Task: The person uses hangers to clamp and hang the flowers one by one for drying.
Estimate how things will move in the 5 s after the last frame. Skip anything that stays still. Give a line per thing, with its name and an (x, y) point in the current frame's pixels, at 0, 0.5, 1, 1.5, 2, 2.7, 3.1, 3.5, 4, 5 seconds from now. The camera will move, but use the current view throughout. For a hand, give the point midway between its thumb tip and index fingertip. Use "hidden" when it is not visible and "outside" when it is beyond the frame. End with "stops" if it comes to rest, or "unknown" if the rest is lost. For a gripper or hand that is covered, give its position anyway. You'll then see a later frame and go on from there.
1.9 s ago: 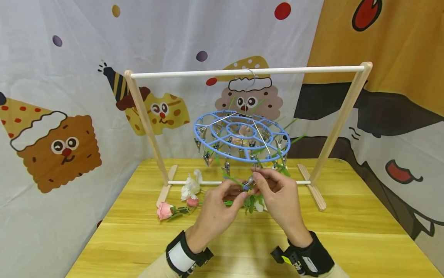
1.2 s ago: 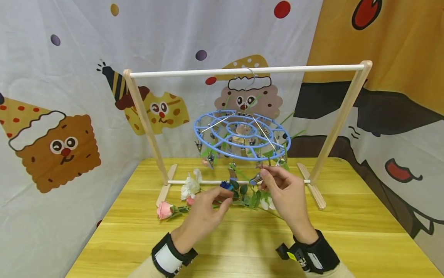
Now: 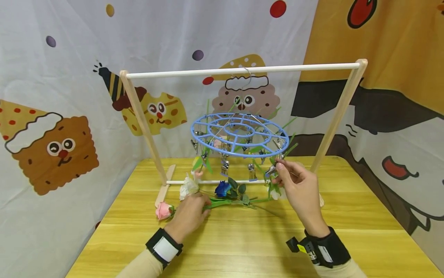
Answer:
pink tulip: (214, 203) (217, 203) (223, 203) (225, 198) (225, 198) (229, 202) (232, 205) (232, 204) (232, 193) (232, 188)
left hand: (211, 210) (217, 207) (225, 207) (223, 201) (222, 202) (227, 204) (234, 208) (231, 207) (222, 200) (233, 195)
right hand: (280, 164) (282, 177) (257, 202) (259, 193) (262, 199) (270, 212) (270, 210) (266, 203) (279, 174) (261, 172)

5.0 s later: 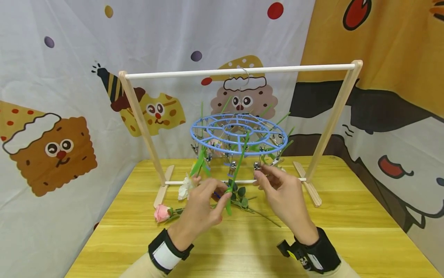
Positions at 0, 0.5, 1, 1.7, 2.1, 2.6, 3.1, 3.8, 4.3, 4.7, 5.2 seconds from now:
pink tulip: (231, 188) (239, 191) (242, 192) (241, 190) (244, 189) (249, 189) (253, 190) (259, 186) (263, 185) (266, 180) (265, 177)
left hand: (232, 194) (241, 193) (245, 192) (244, 190) (246, 189) (250, 188) (251, 187) (253, 189) (248, 196) (239, 199) (227, 200)
right hand: (259, 171) (257, 168) (256, 167) (257, 167) (259, 168) (259, 168) (258, 168) (258, 167) (263, 166) (270, 167) (277, 177)

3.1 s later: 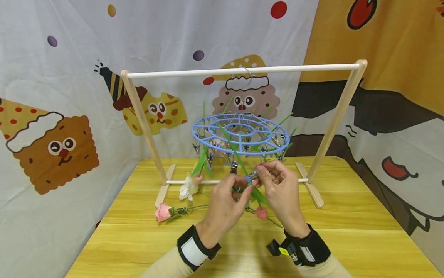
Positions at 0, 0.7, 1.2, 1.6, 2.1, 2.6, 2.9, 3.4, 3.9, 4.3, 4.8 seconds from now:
pink tulip: (254, 192) (261, 188) (265, 187) (267, 182) stops
blue rose: (237, 196) (237, 196) (237, 196) (237, 196) (237, 196) (232, 191) (230, 189) (230, 190) (229, 189) (224, 188) (233, 197)
left hand: (253, 188) (254, 189) (249, 196) (240, 200) (228, 200) (238, 205) (249, 207) (251, 212) (250, 210) (246, 203) (238, 202)
right hand: (260, 168) (260, 167) (265, 167) (271, 167) (279, 178) (266, 206) (259, 212) (261, 219) (262, 220) (265, 211) (259, 207)

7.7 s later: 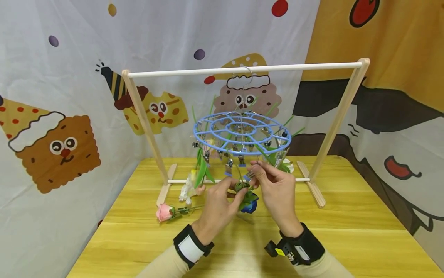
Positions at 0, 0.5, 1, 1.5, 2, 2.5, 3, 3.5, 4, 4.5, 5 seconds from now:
blue rose: (248, 200) (250, 199) (252, 200) (257, 202) (266, 201) (271, 197) (265, 192) stops
white ruffled flower: (188, 190) (188, 190) (188, 190) (188, 190) (188, 190) (188, 190) (188, 190) (188, 190) (189, 193) (193, 196) (191, 202)
left hand: (246, 190) (247, 188) (250, 188) (249, 190) (255, 192) (238, 201) (224, 207) (221, 207) (222, 213) (227, 211) (230, 212)
right hand: (255, 165) (257, 164) (254, 165) (253, 164) (260, 166) (271, 168) (273, 185) (249, 209) (243, 206) (245, 208) (249, 217)

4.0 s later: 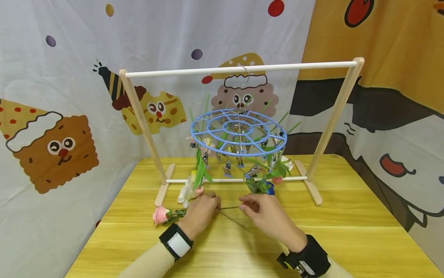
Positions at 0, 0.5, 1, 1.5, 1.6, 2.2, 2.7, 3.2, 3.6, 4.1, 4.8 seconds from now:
white ruffled flower: (187, 192) (191, 194) (189, 201) (189, 201) (189, 201) (209, 189) (217, 208) (224, 207) (229, 204) (230, 202) (236, 203)
left hand: (220, 212) (225, 210) (228, 210) (225, 207) (224, 206) (224, 205) (224, 199) (222, 193) (224, 191) (229, 190) (237, 188)
right hand: (241, 205) (243, 207) (247, 215) (254, 217) (256, 217) (257, 208) (246, 184) (246, 175) (252, 175) (242, 177) (242, 167)

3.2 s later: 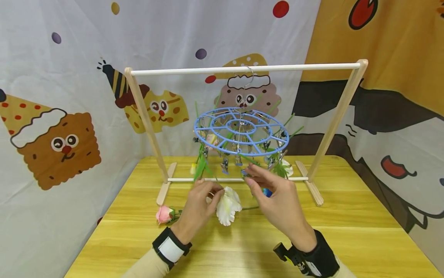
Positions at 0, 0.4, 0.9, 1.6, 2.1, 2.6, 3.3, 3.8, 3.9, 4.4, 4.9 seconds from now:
white ruffled flower: (228, 205) (233, 202) (235, 200) (240, 202) (245, 201) (250, 201) (252, 200) stops
left hand: (225, 193) (227, 190) (232, 189) (240, 187) (245, 186) (249, 186) (251, 186) (253, 186) stops
right hand: (250, 174) (255, 175) (245, 177) (245, 167) (247, 164) (250, 166) (253, 165) stops

